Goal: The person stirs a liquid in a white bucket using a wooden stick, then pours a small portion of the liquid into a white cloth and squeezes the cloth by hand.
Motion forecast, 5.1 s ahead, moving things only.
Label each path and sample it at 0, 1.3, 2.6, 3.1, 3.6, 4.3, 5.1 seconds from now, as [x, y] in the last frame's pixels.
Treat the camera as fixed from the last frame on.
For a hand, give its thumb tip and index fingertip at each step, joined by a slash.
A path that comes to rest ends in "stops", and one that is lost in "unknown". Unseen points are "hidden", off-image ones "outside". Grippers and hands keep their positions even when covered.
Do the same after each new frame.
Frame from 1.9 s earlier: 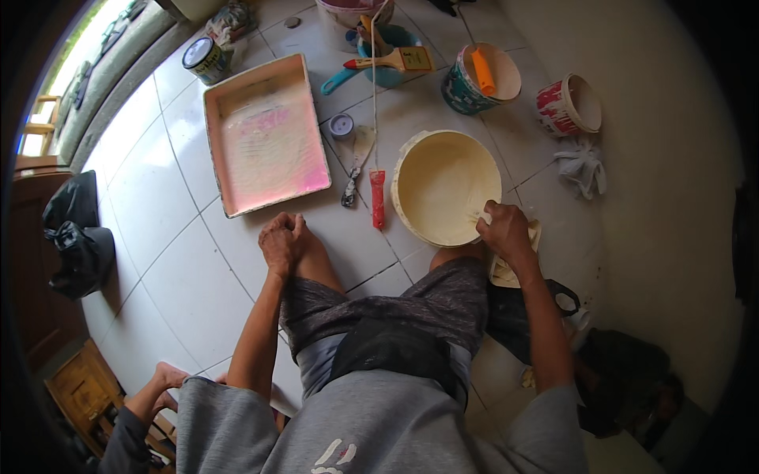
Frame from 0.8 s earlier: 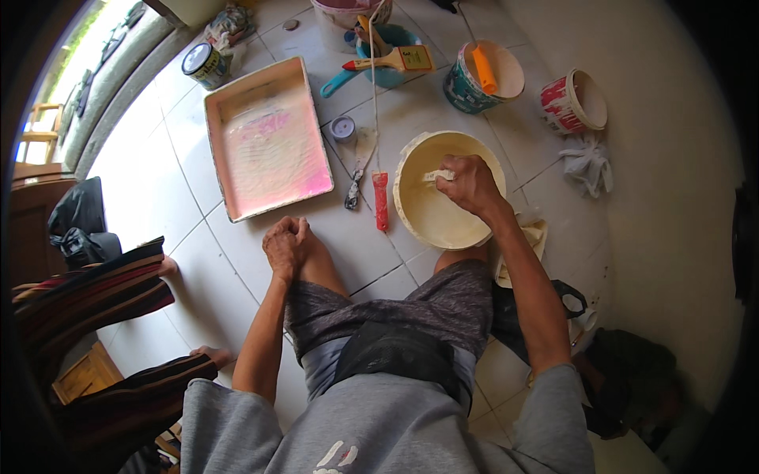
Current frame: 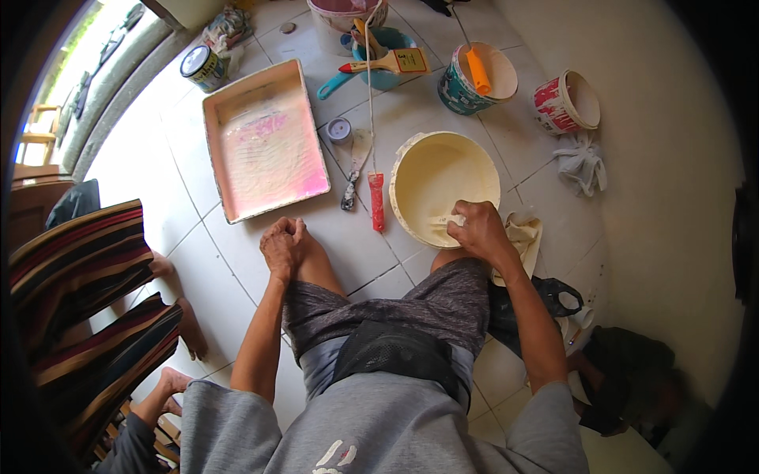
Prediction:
paint-coated wooden stirring stick: [448, 220] [454, 218] [452, 220] [469, 176] [440, 201] [448, 167] [470, 185]
right hand: [453, 224]/[459, 218] [456, 221]/[462, 213] [458, 221]/[463, 215] [471, 180]/[477, 171] [447, 203]/[452, 191] [450, 170]/[456, 158] [472, 189]/[479, 180]

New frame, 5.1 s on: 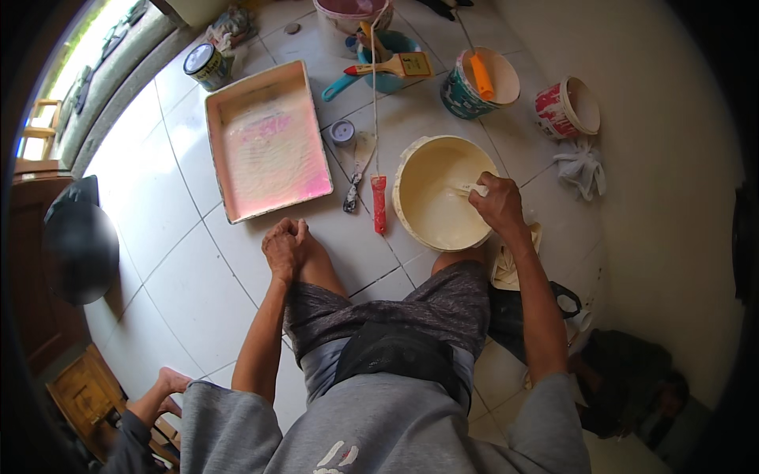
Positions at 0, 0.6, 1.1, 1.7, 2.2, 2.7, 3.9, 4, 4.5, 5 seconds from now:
paint-coated wooden stirring stick: [471, 188] [448, 189] [481, 194] [483, 199] [485, 249] [487, 202] [491, 196] [492, 211] [485, 225] [589, 208]
white bucket of cream paint: [447, 193] [447, 193] [447, 193] [448, 195] [470, 211] [466, 209] [459, 206] [457, 205] [443, 197] [443, 195]
left hand: [303, 221]/[294, 234] [302, 222]/[292, 234] [321, 211]/[311, 217] [418, 134]/[418, 156] [451, 151]/[446, 171] [450, 149]/[446, 167] [440, 147]/[438, 163] [436, 144]/[434, 160] [410, 137]/[414, 157] [412, 139]/[407, 163]
right hand: [473, 192]/[479, 183] [457, 194]/[462, 185] [486, 202]/[495, 198] [497, 209]/[501, 202] [485, 252]/[491, 248] [492, 207]/[498, 202] [493, 202]/[500, 199] [491, 218]/[498, 216] [512, 229]/[512, 222] [640, 217]/[644, 226]

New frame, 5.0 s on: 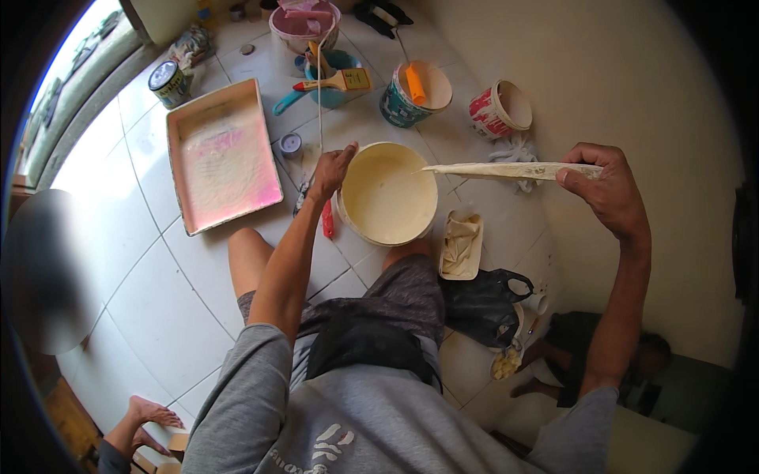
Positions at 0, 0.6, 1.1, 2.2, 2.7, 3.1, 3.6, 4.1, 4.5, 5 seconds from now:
paint-coated wooden stirring stick: [512, 172] [446, 183] [417, 193] [429, 233] [416, 185] [432, 227] [420, 210] [417, 201] [417, 239] [400, 201]
white bucket of cream paint: [387, 194] [387, 194] [397, 203] [406, 206] stops
left hand: [355, 145]/[352, 167] [356, 144]/[359, 165] [364, 153]/[367, 174] [378, 155]/[374, 178] [382, 158]/[381, 174] [376, 154]/[374, 178] [375, 156]/[376, 173] [372, 155]/[371, 178] [367, 156]/[368, 178] [375, 155]/[373, 178]
right hand: [560, 170]/[567, 179] [474, 184]/[482, 181] [423, 199]/[428, 196] [428, 235]/[435, 234] [417, 191]/[415, 184] [431, 228]/[437, 227] [423, 215]/[428, 212] [421, 204]/[426, 203] [416, 240]/[421, 240] [403, 205]/[403, 198]

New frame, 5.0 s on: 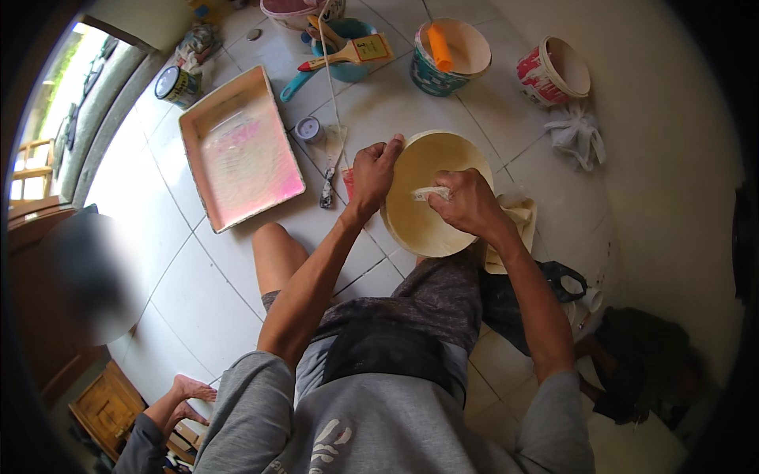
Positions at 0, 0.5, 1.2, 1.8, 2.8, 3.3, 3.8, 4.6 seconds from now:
paint-coated wooden stirring stick: [429, 193] [477, 202] [429, 216] [439, 168] [431, 188] [414, 197] [427, 202] [438, 200]
white bucket of cream paint: [438, 193] [437, 193] [438, 193] [435, 192] [422, 185] stops
left hand: [397, 137]/[399, 164] [396, 136]/[399, 163] [399, 137]/[404, 157] [399, 134]/[401, 159] [380, 129]/[390, 148] [340, 157]/[344, 176] [276, 217]/[269, 238] [228, 248]/[246, 273]
right hand: [431, 199]/[433, 188] [476, 203]/[486, 199] [431, 220]/[441, 216] [436, 173]/[441, 165] [440, 190]/[449, 189] [420, 202]/[431, 201] [430, 203]/[436, 199] [441, 195]/[452, 191]

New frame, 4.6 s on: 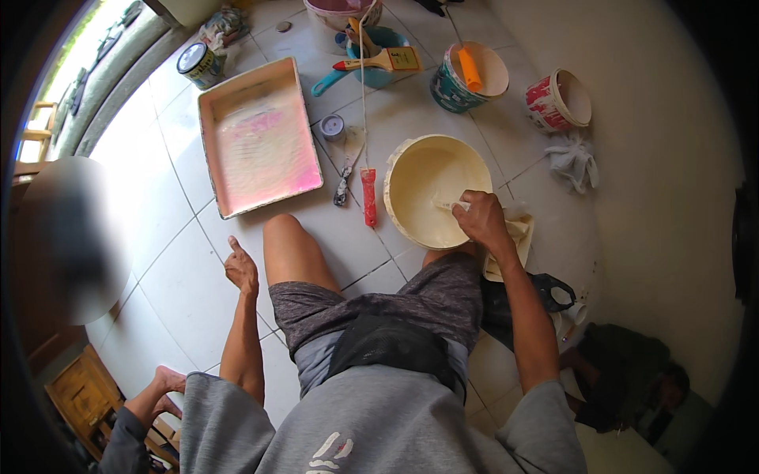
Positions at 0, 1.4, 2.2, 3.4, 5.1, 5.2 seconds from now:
paint-coated wooden stirring stick: [452, 206] [431, 205] [432, 177] [473, 204] [460, 202] [466, 198]
white bucket of cream paint: [438, 192] [438, 192] [438, 192] [440, 191] [456, 203] [456, 203]
left hand: [233, 236]/[248, 263] [275, 215]/[268, 226] [274, 214]/[268, 226] [398, 139]/[402, 158] [418, 150]/[423, 170] [418, 150]/[423, 170]
right hand: [456, 202]/[465, 200] [435, 208]/[443, 205] [435, 177]/[443, 174] [475, 205]/[481, 203] [466, 205]/[473, 207] [469, 203]/[475, 204]

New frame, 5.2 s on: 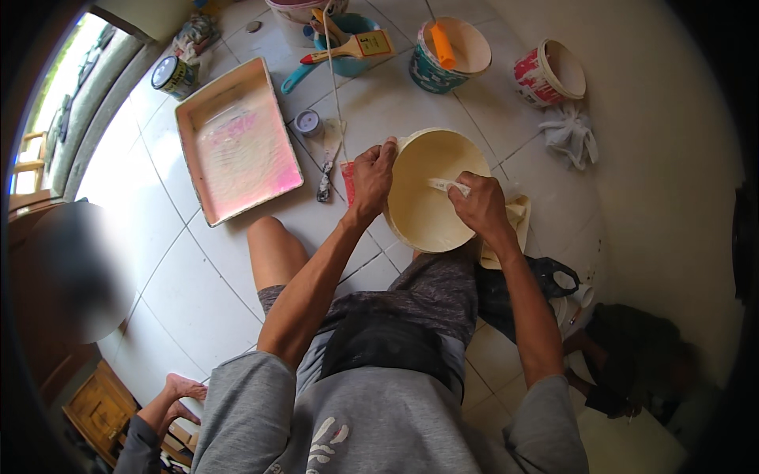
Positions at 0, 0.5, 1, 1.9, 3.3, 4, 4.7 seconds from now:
paint-coated wooden stirring stick: [448, 185] [449, 182] [436, 208] [459, 183] [452, 215] [493, 203] [492, 192]
white bucket of cream paint: [436, 191] [432, 188] [420, 183] stops
left hand: [391, 139]/[399, 159] [385, 136]/[395, 155] [367, 136]/[380, 148] [361, 135]/[366, 161] [363, 137]/[365, 160] [362, 136]/[372, 157] [360, 138]/[371, 155]
right hand: [451, 190]/[459, 190] [452, 186]/[459, 183] [450, 208]/[456, 206] [478, 186]/[486, 184] [452, 217]/[461, 215] [525, 217]/[528, 217] [533, 198]/[531, 207]

